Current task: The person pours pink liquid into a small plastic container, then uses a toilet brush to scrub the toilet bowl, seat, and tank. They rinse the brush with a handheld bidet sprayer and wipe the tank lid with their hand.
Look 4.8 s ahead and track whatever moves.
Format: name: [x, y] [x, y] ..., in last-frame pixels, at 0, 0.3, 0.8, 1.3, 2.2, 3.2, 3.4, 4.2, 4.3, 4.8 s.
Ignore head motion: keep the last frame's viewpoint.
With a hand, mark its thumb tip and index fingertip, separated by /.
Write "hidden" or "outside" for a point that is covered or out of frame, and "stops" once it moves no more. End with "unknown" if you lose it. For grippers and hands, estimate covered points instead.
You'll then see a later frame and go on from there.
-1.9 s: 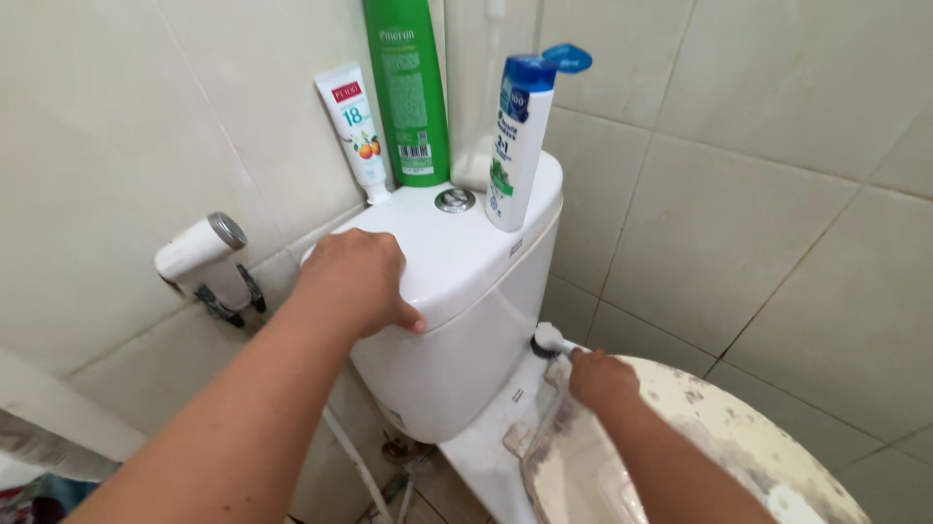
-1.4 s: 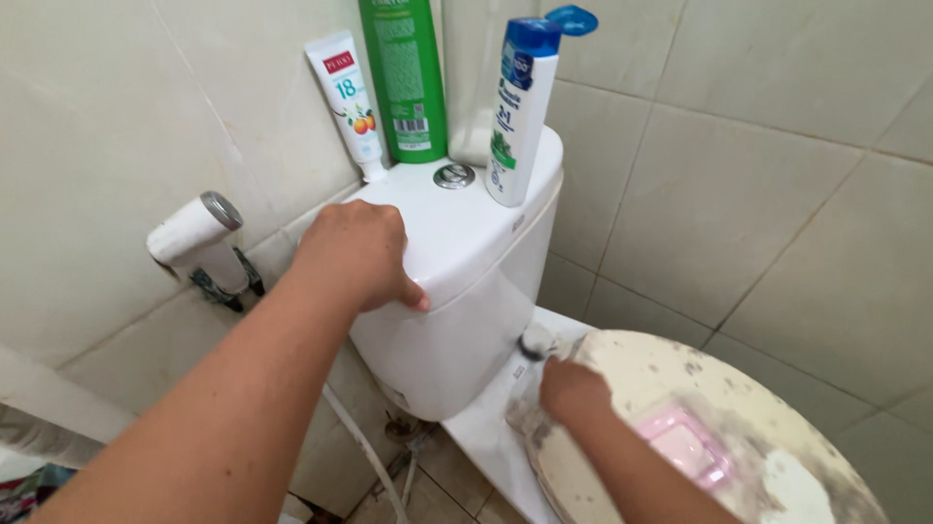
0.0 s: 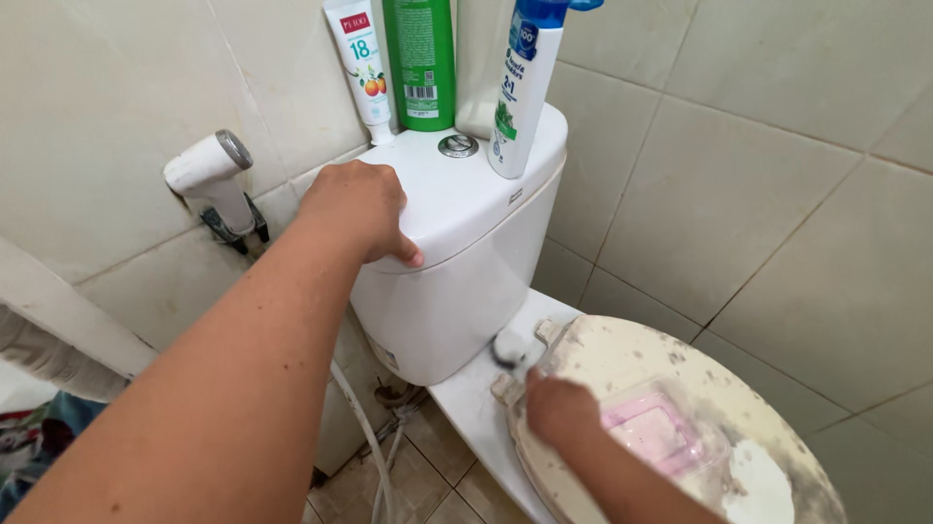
white and grey scrub brush: [520, 360] [534, 347] [518, 366] [494, 391] [535, 380] [511, 429] [500, 405] [510, 438] [499, 408] [545, 336]
left hand: [415, 270]/[382, 232] [413, 275]/[381, 235] [413, 274]/[382, 230] [416, 276]/[384, 233] [420, 280]/[388, 225] [424, 284]/[395, 231] [427, 279]/[398, 218] [427, 275]/[387, 220] [429, 277]/[391, 226] [429, 282]/[398, 229]
right hand: [543, 401]/[539, 378] [558, 390]/[552, 365] [532, 397]/[535, 382] [520, 422]/[521, 402] [554, 413]/[559, 393] [546, 472]/[536, 435] [538, 463]/[524, 415] [535, 503]/[534, 457] [516, 464]/[518, 439] [555, 366]/[555, 342]

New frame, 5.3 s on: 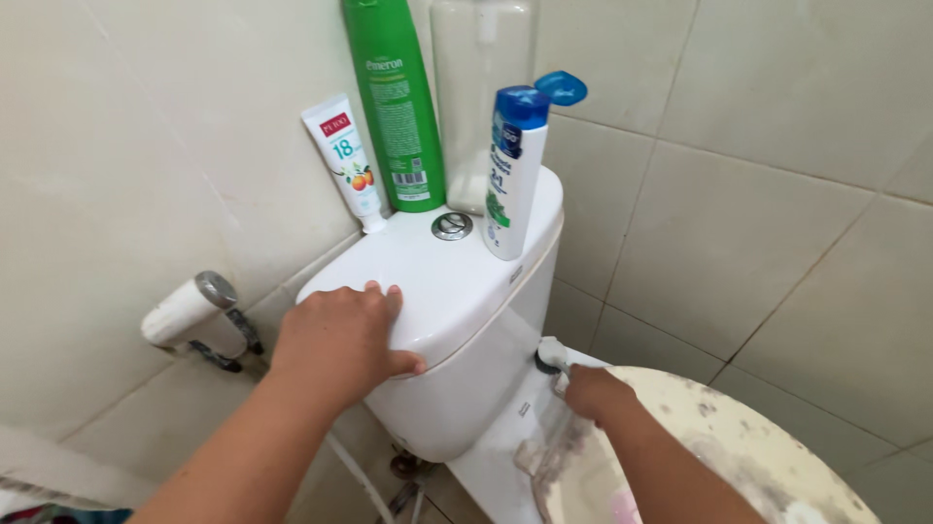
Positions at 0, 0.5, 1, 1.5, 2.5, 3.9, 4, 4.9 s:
white and grey scrub brush: [560, 364] [574, 364] [575, 370] [558, 377] [545, 394] [560, 373] [550, 382] [571, 359]
left hand: [421, 374]/[386, 312] [413, 374]/[377, 313] [407, 378]/[365, 334] [405, 376]/[364, 331] [404, 371]/[362, 323] [402, 371]/[363, 325] [403, 369]/[363, 322] [231, 277]/[159, 206]
right hand: [571, 398]/[575, 397] [611, 390]/[612, 392] [597, 388]/[588, 376] [598, 389]/[587, 372] [567, 437]/[555, 402] [591, 412]/[577, 377] [590, 422]/[570, 386] [594, 385]/[598, 361]

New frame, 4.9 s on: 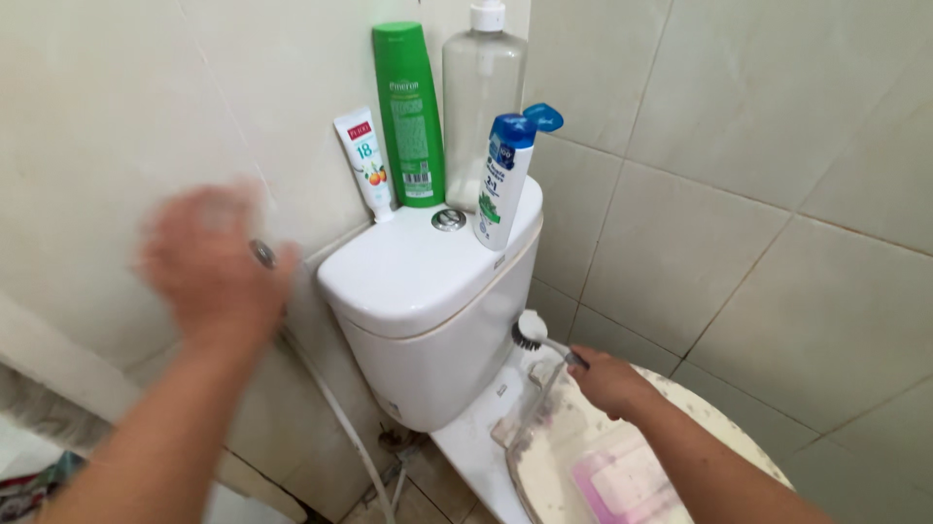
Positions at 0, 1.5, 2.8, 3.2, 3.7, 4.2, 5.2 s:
white and grey scrub brush: [551, 344] [606, 361] [617, 367] [581, 379] [532, 413] [505, 432] [540, 411]
white handheld bidet sprayer: [254, 262] [481, 333] [489, 338] [471, 360] [434, 388] [441, 404] [465, 409]
left hand: [289, 257]/[246, 199] [469, 352]/[456, 342] [470, 352]/[465, 351] [452, 376]/[451, 371] [412, 404]/[416, 395] [427, 422]/[425, 408] [448, 425]/[446, 415]
right hand: [569, 364]/[574, 346] [626, 386]/[621, 374] [635, 395]/[634, 386] [603, 415]/[605, 392] [548, 444]/[546, 428] [541, 451]/[536, 438] [565, 436]/[566, 426]

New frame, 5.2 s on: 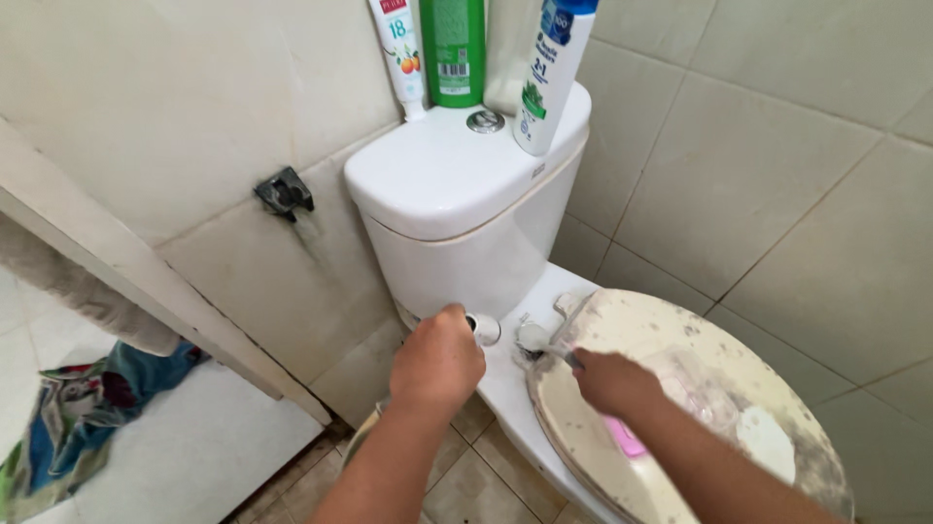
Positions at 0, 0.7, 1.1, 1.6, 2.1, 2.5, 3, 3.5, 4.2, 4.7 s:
white and grey scrub brush: [554, 349] [552, 343] [527, 358] [542, 337] [547, 339] [550, 332] [606, 299] [555, 327] [555, 350] [542, 367]
white handheld bidet sprayer: [480, 329] [497, 300] [499, 305] [510, 301] [511, 295] [528, 290] [528, 296] [518, 300] [503, 310] [483, 328]
left hand: [461, 346]/[459, 337] [493, 321]/[480, 311] [485, 320]/[477, 311] [497, 316]/[487, 307] [501, 309]/[489, 301] [515, 306]/[504, 296] [518, 310]/[506, 299] [510, 316]/[498, 307] [493, 332]/[480, 319] [475, 345]/[459, 332]
right hand: [577, 375]/[579, 367] [571, 365]/[575, 356] [559, 388]/[550, 371] [559, 369]/[564, 345] [558, 392]/[563, 359] [566, 370]/[565, 349] [620, 332]/[612, 308] [585, 371]/[575, 342] [585, 401]/[578, 367] [566, 421]/[564, 382]

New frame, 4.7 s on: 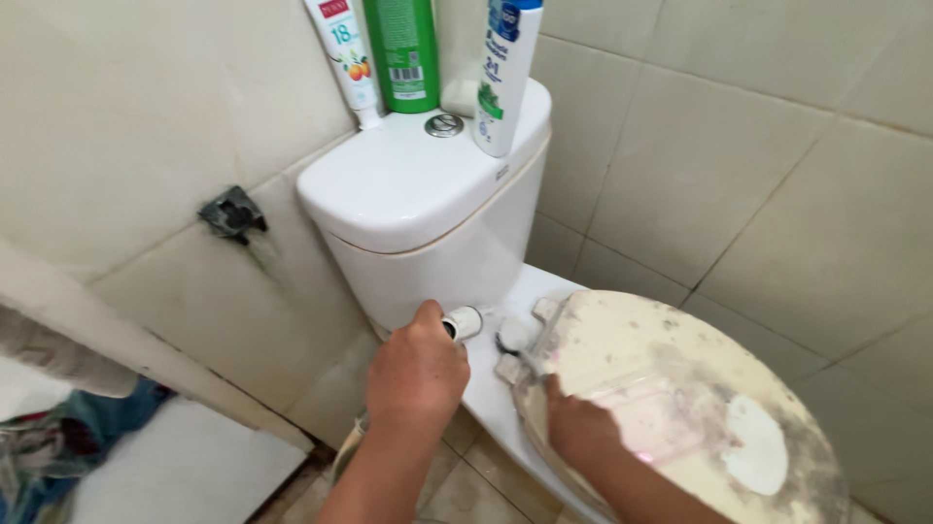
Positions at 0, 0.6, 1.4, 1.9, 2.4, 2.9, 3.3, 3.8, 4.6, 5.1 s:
white and grey scrub brush: [529, 358] [495, 387] [507, 421] [505, 392] [498, 379] [497, 385] [534, 343] [578, 329] [697, 302] [911, 450]
white handheld bidet sprayer: [461, 325] [440, 334] [350, 354] [281, 341] [278, 333] [324, 364] [367, 371] [394, 352] [544, 313] [553, 330]
left hand: [454, 342]/[437, 331] [439, 357]/[420, 343] [356, 377]/[335, 363] [313, 332]/[289, 342] [312, 329]/[284, 334] [337, 369]/[299, 353] [395, 379]/[374, 372] [408, 353]/[388, 344] [570, 322]/[539, 323] [584, 337]/[555, 340]
right hand: [557, 410]/[553, 371] [553, 439]/[532, 395] [546, 478]/[535, 433] [532, 432]/[534, 407] [531, 414]/[531, 386] [540, 413]/[539, 385] [557, 368]/[562, 354] [610, 356]/[614, 342] [739, 341]/[738, 317] outside

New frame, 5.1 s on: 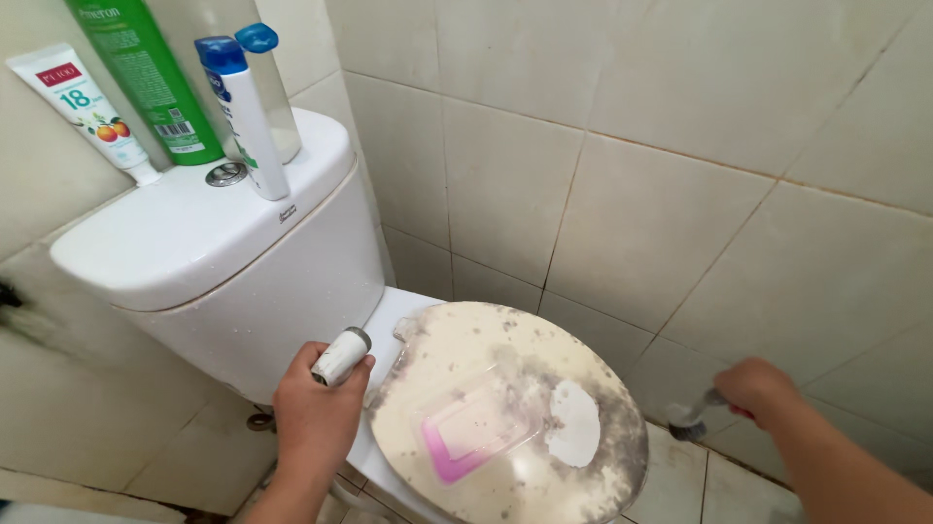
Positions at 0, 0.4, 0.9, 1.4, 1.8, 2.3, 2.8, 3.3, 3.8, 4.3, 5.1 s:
white handheld bidet sprayer: [340, 357] [337, 360] [291, 344] [177, 316] [181, 342] [104, 341] [125, 325] [163, 305] [181, 281] [132, 198] [138, 217]
white shampoo bottle with blue cap: [245, 119] [245, 119] [245, 119] [245, 119] [245, 119] [245, 119] [245, 119] [245, 119] [245, 119] [245, 119] [303, 164]
left hand: [369, 359]/[345, 365] [366, 364]/[341, 369] [322, 345]/[298, 346] [211, 317]/[174, 323] [214, 349]/[207, 330] [147, 323]/[121, 318] [169, 304]/[160, 303] [203, 291]/[198, 291] [212, 265]/[198, 276] [156, 179]/[161, 205] [167, 206]/[166, 228]
right hand: [723, 385]/[734, 404] [740, 361]/[742, 358] [441, 368]/[431, 349] [192, 379]/[198, 348] [190, 380]/[187, 365] [261, 341]/[257, 327] [214, 327]/[202, 297] [205, 282]/[205, 231] [235, 245]/[222, 228] [274, 133]/[292, 7] [299, 141]/[351, 97]

